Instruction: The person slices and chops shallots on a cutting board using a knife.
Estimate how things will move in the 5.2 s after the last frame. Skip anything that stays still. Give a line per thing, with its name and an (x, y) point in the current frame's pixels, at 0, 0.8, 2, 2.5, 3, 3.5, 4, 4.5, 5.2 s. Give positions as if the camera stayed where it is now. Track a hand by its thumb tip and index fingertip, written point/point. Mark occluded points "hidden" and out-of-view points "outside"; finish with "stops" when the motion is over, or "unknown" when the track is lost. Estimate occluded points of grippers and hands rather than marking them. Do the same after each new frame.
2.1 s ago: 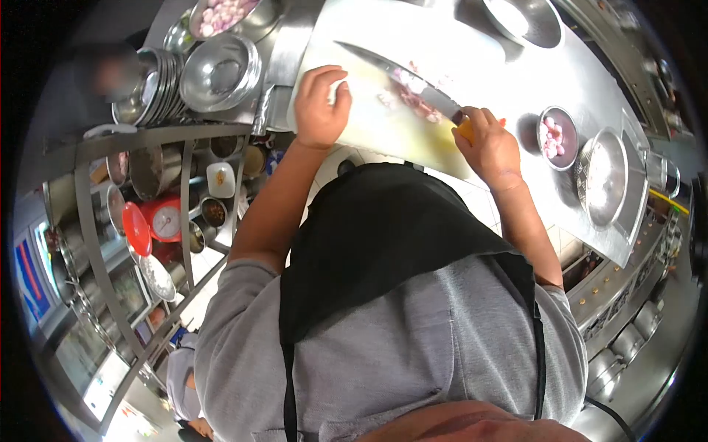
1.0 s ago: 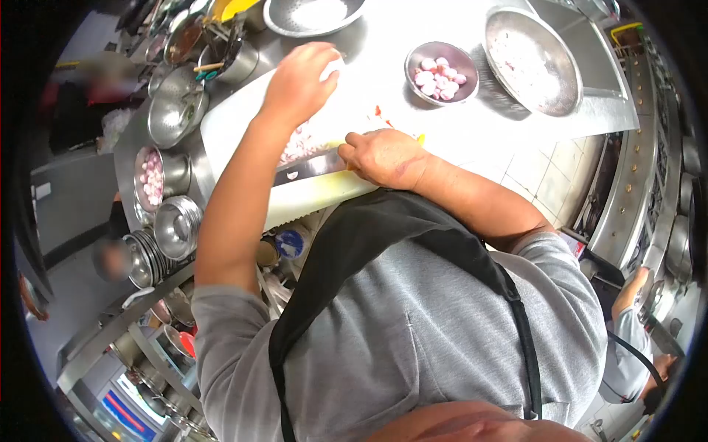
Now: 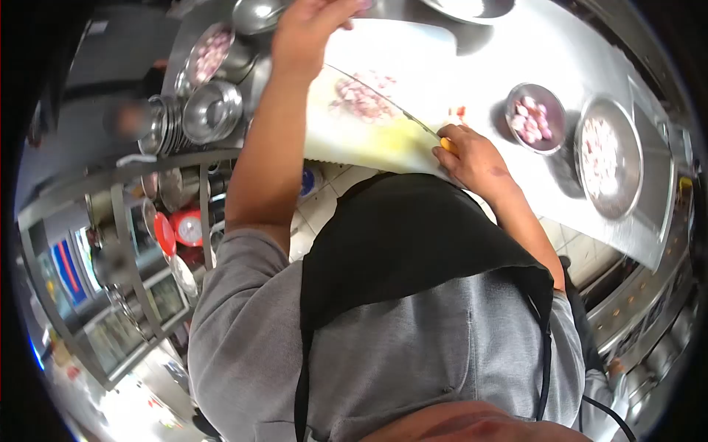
chef's knife with yellow handle: (412, 117) (353, 138) (352, 144) (353, 135) (363, 137) (352, 128) (357, 135) (344, 126) (346, 131)
small peeled shallot: (364, 4) (305, 116) (305, 114) (306, 113) (316, 110) stops
left hand: (361, 8)/outside (308, 119)/(300, 114) (305, 116)/(297, 114) (307, 113)/(302, 110) (318, 112)/(312, 108) stops
right hand: (438, 147)/(443, 139) (376, 164)/(388, 154) (378, 175)/(388, 168) (369, 160)/(380, 158) (385, 163)/(395, 159) (374, 156)/(383, 150) (377, 162)/(385, 157) (366, 154)/(375, 149) (366, 157)/(377, 152)

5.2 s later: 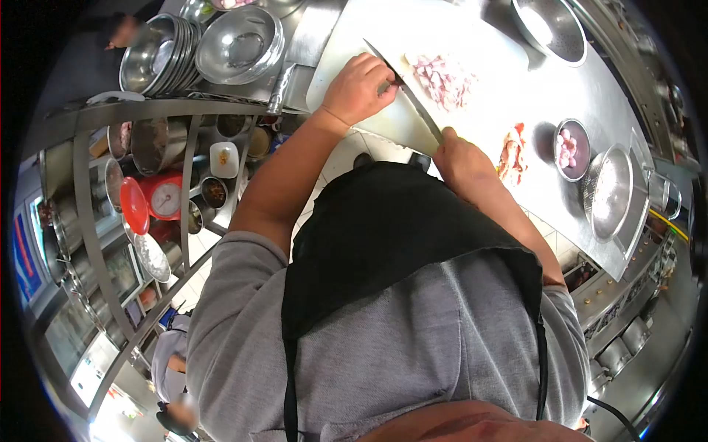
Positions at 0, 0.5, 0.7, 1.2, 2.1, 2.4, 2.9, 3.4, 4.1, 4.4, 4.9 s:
chef's knife with yellow handle: (424, 114) (438, 119) (431, 121) (432, 128) (418, 117) (425, 124) (424, 125) (422, 122) (415, 115) (422, 115) (423, 121)
left hand: (392, 83)/(388, 77) (386, 99)/(395, 81) (384, 94)/(391, 83) (390, 93)/(390, 91) stops
right hand: (443, 149)/(451, 146) (457, 153)/(463, 151) (452, 156)/(458, 152) (455, 164)/(461, 159) (441, 159)/(448, 154) (447, 165)/(453, 160) (446, 162)/(453, 160) (444, 162)/(451, 159) (432, 153)/(440, 150) (439, 148)/(448, 147) (442, 156)/(451, 152)

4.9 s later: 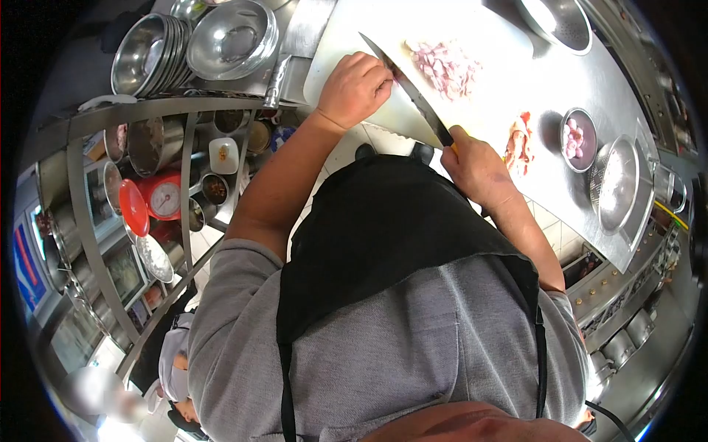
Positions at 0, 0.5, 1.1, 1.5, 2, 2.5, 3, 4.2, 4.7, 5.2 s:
chef's knife with yellow handle: (426, 110) (425, 110) (421, 103) (470, 101) (429, 105) (440, 100) (440, 106) (440, 117) (434, 110) (424, 97)
small peeled shallot: hidden hidden hidden hidden hidden (349, 78) (403, 76) stops
left hand: (389, 78)/(386, 77) (389, 77)/(386, 76) (389, 78)/(388, 75) (383, 53)/(386, 44) (364, 48)/(357, 39) (348, 81)/(343, 69) (404, 78)/(401, 70) stops
right hand: (447, 147)/(456, 143) (449, 148)/(457, 143) (443, 137)/(449, 135) (475, 136)/(478, 136) (454, 137)/(459, 134) (461, 136)/(464, 133) (464, 147)/(471, 143) (463, 160)/(469, 155) (453, 148)/(460, 144) (447, 139)/(454, 134)

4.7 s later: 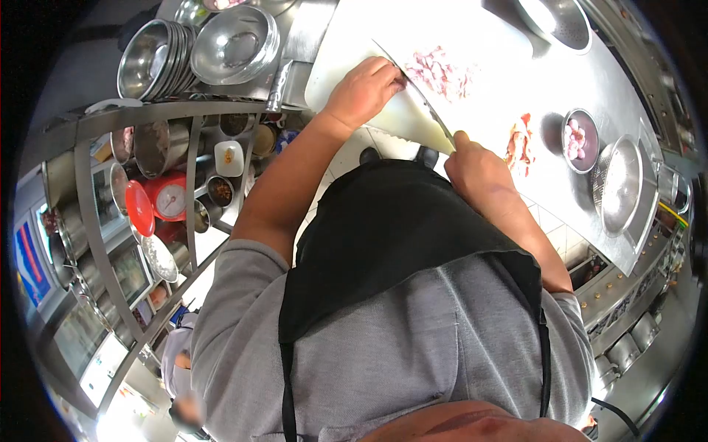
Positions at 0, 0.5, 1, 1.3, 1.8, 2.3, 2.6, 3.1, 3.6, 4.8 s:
chef's knife with yellow handle: (433, 113) (423, 99) (420, 97) (436, 93) (429, 107) (430, 109) (426, 106) (434, 119) (429, 113) (417, 103)
right hand: (452, 149)/(459, 145) (446, 141)/(453, 136) (442, 136)/(449, 133) (455, 129)/(462, 131) (451, 144)/(459, 141) (455, 149)/(462, 144) (449, 147)/(454, 141) (457, 159)/(462, 154) (449, 152)/(457, 149) (439, 142)/(447, 139)

